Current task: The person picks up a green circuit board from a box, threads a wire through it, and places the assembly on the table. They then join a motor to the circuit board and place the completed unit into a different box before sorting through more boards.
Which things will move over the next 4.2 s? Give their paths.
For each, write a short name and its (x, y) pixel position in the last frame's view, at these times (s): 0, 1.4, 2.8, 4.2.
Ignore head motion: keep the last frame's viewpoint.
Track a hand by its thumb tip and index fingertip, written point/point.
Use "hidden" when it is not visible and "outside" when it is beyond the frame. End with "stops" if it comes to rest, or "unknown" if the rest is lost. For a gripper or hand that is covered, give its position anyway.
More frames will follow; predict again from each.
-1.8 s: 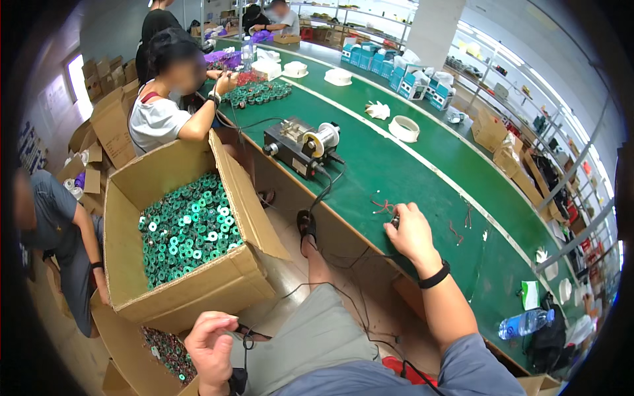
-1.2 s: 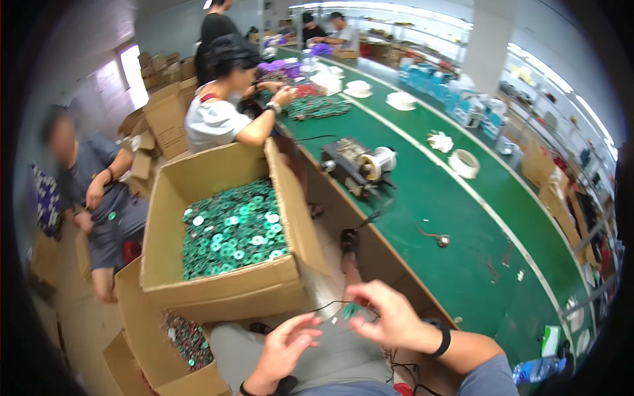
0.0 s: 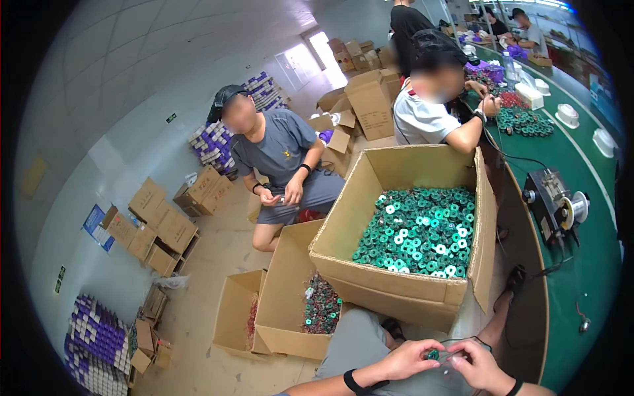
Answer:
round green circuit board: (432, 354) (429, 357) (429, 347) (422, 343)
red and black wire with white connector: (448, 359) (435, 366) (441, 358) (439, 356)
left hand: (439, 362)/(444, 347) (430, 369)/(439, 351) (430, 360)/(438, 340) (424, 356)/(428, 336)
right hand: (449, 363)/(452, 347) (435, 371)/(434, 375) (445, 355)/(442, 359) (443, 362)/(443, 370)

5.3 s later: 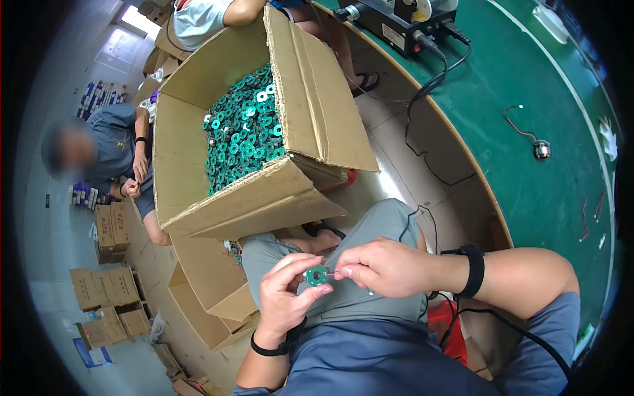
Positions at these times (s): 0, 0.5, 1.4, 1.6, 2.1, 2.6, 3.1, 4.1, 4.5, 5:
round green circuit board: (317, 275) (311, 275) (319, 279) (318, 278) (317, 277) (322, 275) (332, 284) (329, 279) (321, 271) (316, 270)
left hand: (331, 289)/(321, 261) (327, 289)/(315, 258) (334, 292)/(323, 264) (333, 292)/(321, 263) (332, 291)/(321, 262) (336, 286)/(324, 259) (245, 306)/(324, 262) (338, 298)/(339, 267) (332, 286)/(332, 259) (330, 283)/(326, 259)
right hand: (347, 272)/(346, 277) (346, 276)/(339, 279) (346, 278)/(354, 280) (346, 278)/(356, 279) (350, 276)/(349, 280) (351, 276)/(357, 276) (353, 293)/(354, 303) (344, 277)/(344, 287) (346, 274)/(347, 279) (345, 277)/(351, 277)

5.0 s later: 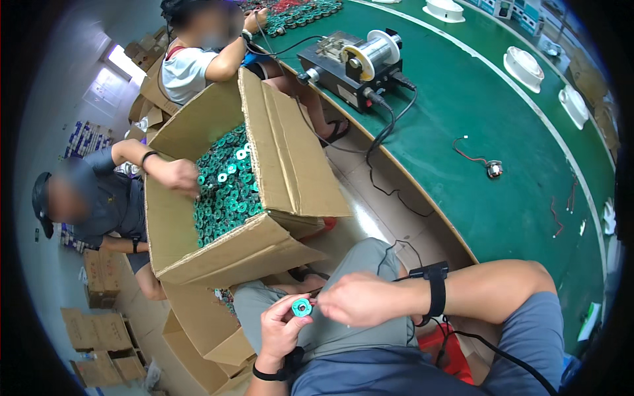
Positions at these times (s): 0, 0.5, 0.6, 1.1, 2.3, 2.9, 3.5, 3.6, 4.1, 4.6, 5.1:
round green circuit board: (302, 308) (300, 311) (301, 310) (303, 309) (307, 306) (305, 309) (308, 308) (309, 309) (309, 309) (311, 304) (315, 308)

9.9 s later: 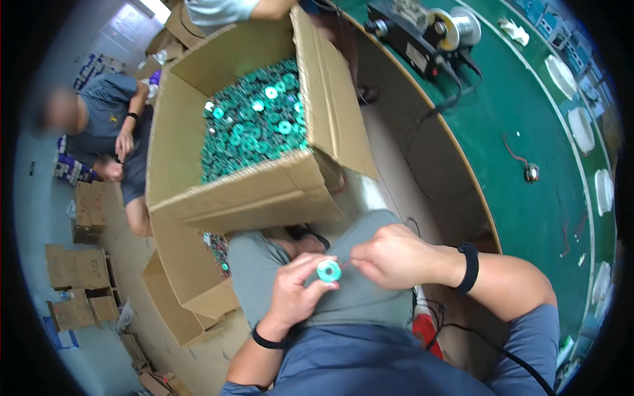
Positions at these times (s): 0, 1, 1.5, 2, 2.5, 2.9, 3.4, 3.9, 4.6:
right hand: (358, 278)/(365, 277) (358, 264)/(362, 264) (362, 268)/(361, 268) (358, 270)/(366, 268) (362, 263)/(365, 259) (358, 286)/(362, 282) (364, 255)/(369, 254) (359, 269)/(367, 269) (360, 274)/(366, 276)

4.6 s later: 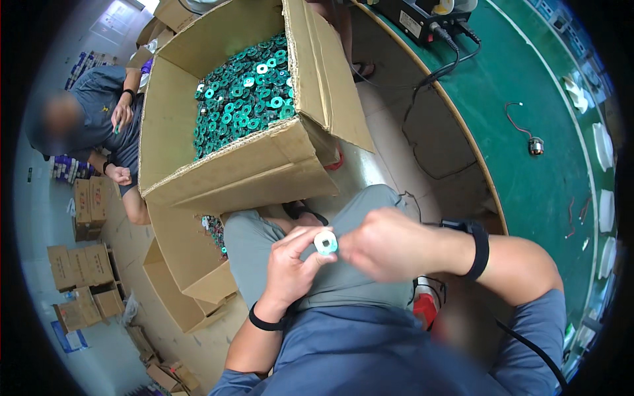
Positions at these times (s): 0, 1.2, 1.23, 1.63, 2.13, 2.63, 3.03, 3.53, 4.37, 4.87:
round green circuit board: (326, 243) (323, 242) (324, 243) (318, 241) (326, 242) (314, 239) (302, 238) (314, 240) (254, 282) (266, 290)
red and black wire with white connector: hidden (341, 230) (341, 233) (342, 232) (344, 231) (337, 235) (338, 235) (337, 247) (359, 231) (382, 212)
left hand: (335, 253)/(329, 229) (330, 256)/(327, 233) (331, 256)/(327, 233) (327, 254)/(326, 232) (332, 255)/(329, 232) (326, 253)/(324, 231) (302, 250)/(316, 228) (313, 253)/(329, 236) (262, 292)/(261, 269) (271, 308)/(274, 280)
right hand: (357, 250)/(364, 251) (353, 238)/(360, 242) (353, 243)/(360, 246) (349, 250)/(360, 253) (358, 238)/(364, 240) (357, 236)/(364, 240) (351, 241)/(354, 242) (341, 238)/(354, 262) (362, 227)/(366, 234) (392, 202)/(390, 201)

